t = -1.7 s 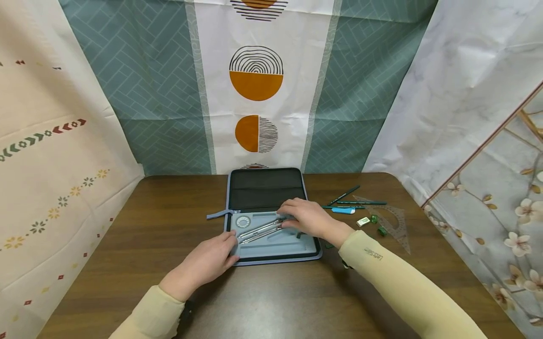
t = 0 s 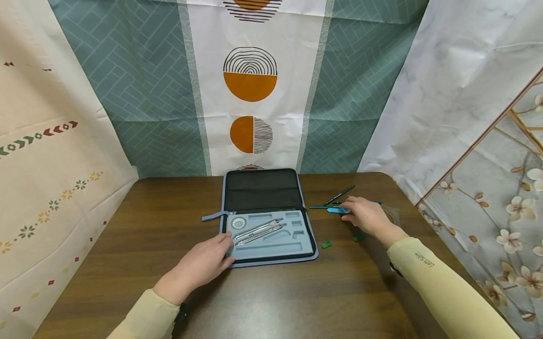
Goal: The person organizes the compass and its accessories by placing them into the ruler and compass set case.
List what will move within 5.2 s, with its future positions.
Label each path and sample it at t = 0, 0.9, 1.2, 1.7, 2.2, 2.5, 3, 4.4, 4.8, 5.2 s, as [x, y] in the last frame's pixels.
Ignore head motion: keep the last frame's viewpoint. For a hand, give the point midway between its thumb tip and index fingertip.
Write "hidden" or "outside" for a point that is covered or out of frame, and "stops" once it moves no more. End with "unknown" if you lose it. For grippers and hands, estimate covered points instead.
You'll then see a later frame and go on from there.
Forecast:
small blue utility knife: [339, 211] [338, 212] [337, 213] [336, 211] [336, 211] [333, 210] [320, 210] [283, 227] [279, 233] [274, 236]
right hand: [339, 215] [340, 216] [339, 217] [339, 215] [338, 213] [334, 210] [322, 210] [285, 225] [279, 231] [276, 234]

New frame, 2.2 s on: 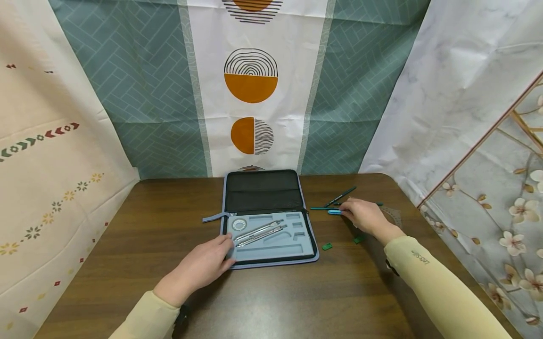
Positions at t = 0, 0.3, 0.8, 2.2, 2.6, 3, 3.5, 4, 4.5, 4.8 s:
small blue utility knife: [337, 213] [334, 211] [321, 212] [284, 229] [280, 235] [275, 237] stops
right hand: [339, 214] [335, 211] [323, 212] [285, 226] [280, 232] [276, 236] stops

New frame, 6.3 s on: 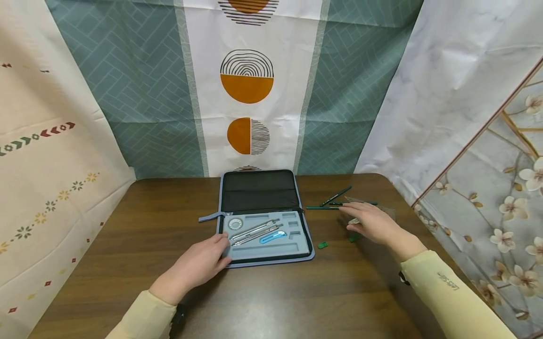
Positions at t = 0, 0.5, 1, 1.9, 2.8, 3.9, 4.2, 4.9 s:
white eraser: [354, 221] [354, 221] [354, 223] [353, 222] [327, 217] [293, 214] [289, 213] [286, 214]
right hand: [342, 219] [349, 222] [352, 225] [351, 225] [324, 219] [295, 218] [292, 216] [287, 217]

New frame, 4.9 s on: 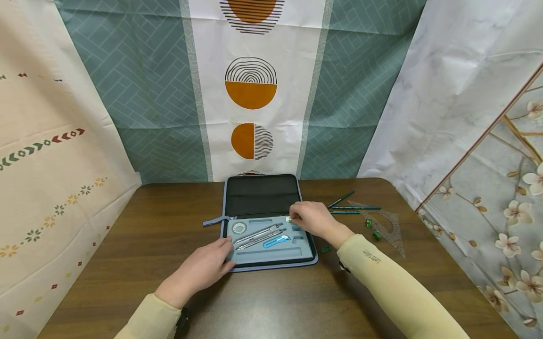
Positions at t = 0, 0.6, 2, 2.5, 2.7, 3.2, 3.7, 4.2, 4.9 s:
right hand: [291, 222] [290, 222] [300, 222] [320, 231] [324, 234] [325, 248] [323, 249] [323, 251] [324, 243]

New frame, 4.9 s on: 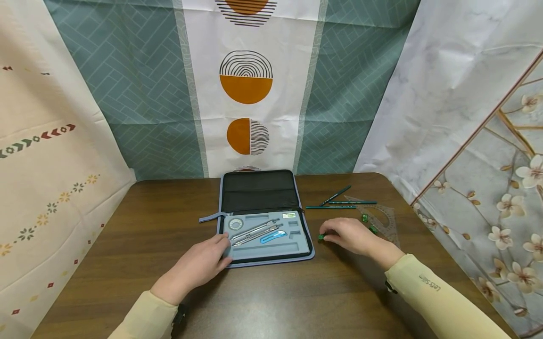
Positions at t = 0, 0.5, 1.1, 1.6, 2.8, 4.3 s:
small flat green lead case: [322, 236] [319, 229] [308, 223] [304, 219] [269, 212] [249, 217]
right hand: [321, 238] [316, 229] [307, 223] [301, 220] [266, 214] [247, 218]

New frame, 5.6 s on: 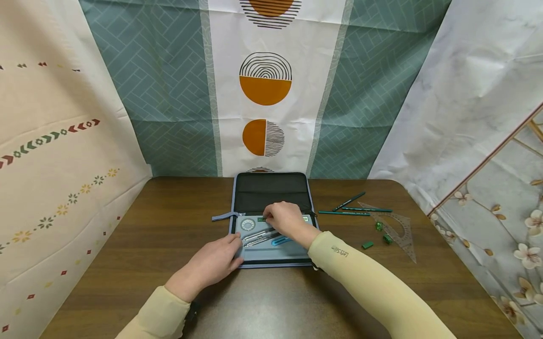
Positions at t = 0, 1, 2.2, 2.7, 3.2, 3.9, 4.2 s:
green pencil sharpener: [378, 226] [378, 226] [378, 226] [378, 226] [380, 226] [370, 220] [360, 218]
right hand: [262, 219] [281, 211] [365, 217] [373, 223] [374, 227] [366, 220] [358, 220]

